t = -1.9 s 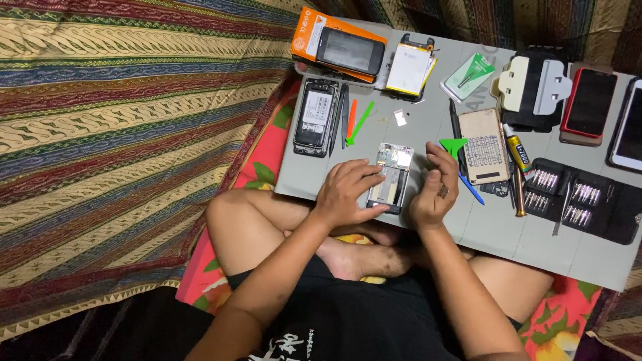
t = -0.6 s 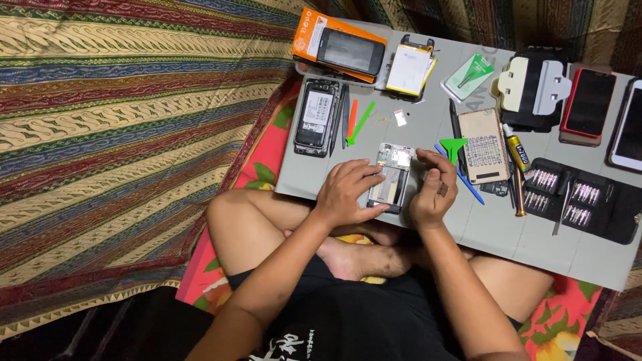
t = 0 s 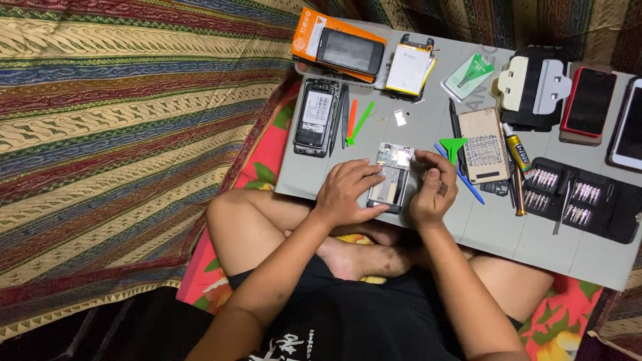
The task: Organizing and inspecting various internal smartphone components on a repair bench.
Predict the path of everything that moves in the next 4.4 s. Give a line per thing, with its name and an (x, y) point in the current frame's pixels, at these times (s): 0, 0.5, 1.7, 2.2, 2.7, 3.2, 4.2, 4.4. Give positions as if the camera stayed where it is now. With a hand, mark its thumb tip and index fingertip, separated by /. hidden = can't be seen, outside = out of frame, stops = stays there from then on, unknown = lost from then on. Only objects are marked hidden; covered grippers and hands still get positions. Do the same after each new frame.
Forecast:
flat metal pry tool: hidden hidden hidden hidden (399, 184) (384, 189) stops
left hand: (391, 207)/(384, 177) (391, 207)/(383, 178) (391, 208)/(384, 179) (385, 202)/(381, 176) (375, 187)/(372, 169) (378, 193)/(376, 171) stops
right hand: (437, 169)/(427, 157) (436, 170)/(427, 157) (431, 167)/(421, 156) (432, 167)/(427, 163) (397, 193)/(396, 176) (390, 203)/(390, 191) stops

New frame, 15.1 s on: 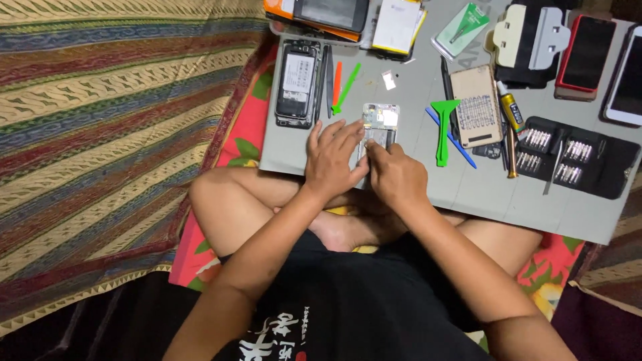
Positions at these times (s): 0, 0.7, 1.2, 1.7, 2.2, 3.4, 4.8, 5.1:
flat metal pry tool: (370, 145) (369, 150) (395, 143) (395, 139) (393, 137) (370, 138) (395, 137) (394, 149)
left hand: (366, 155)/(363, 134) (365, 155)/(363, 132) (366, 139)/(365, 133) (365, 132)/(364, 131) (366, 73)/(372, 69) (365, 152)/(359, 125) (364, 156)/(365, 135) (365, 158)/(365, 139)
right hand: (374, 155)/(372, 148) (375, 161)/(372, 155) (399, 148)/(396, 133) (398, 147)/(395, 132) (398, 148)/(396, 133) (375, 148)/(376, 138) (393, 151)/(403, 123) (405, 172)/(395, 135)

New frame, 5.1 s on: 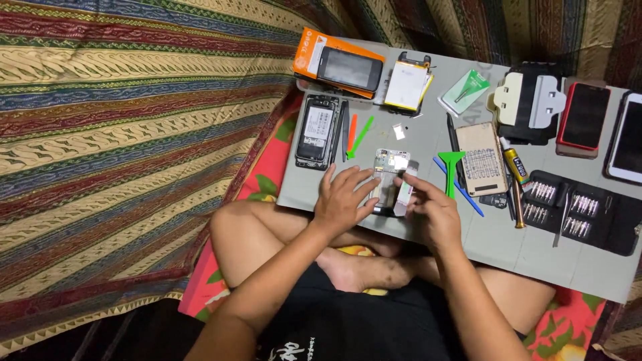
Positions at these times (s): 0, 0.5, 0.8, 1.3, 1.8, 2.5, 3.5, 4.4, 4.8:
flat metal pry tool: (405, 191) (420, 183) (413, 180) (402, 173) (395, 165) stops
left hand: (378, 197)/(379, 180) (373, 191)/(365, 192) (388, 217)/(373, 170) (387, 215)/(374, 173) (387, 215)/(370, 185) stops
right hand: (416, 212)/(406, 178) (421, 181)/(410, 171) (406, 179)/(402, 170) (396, 178)/(391, 187) (391, 170)/(395, 167) stops

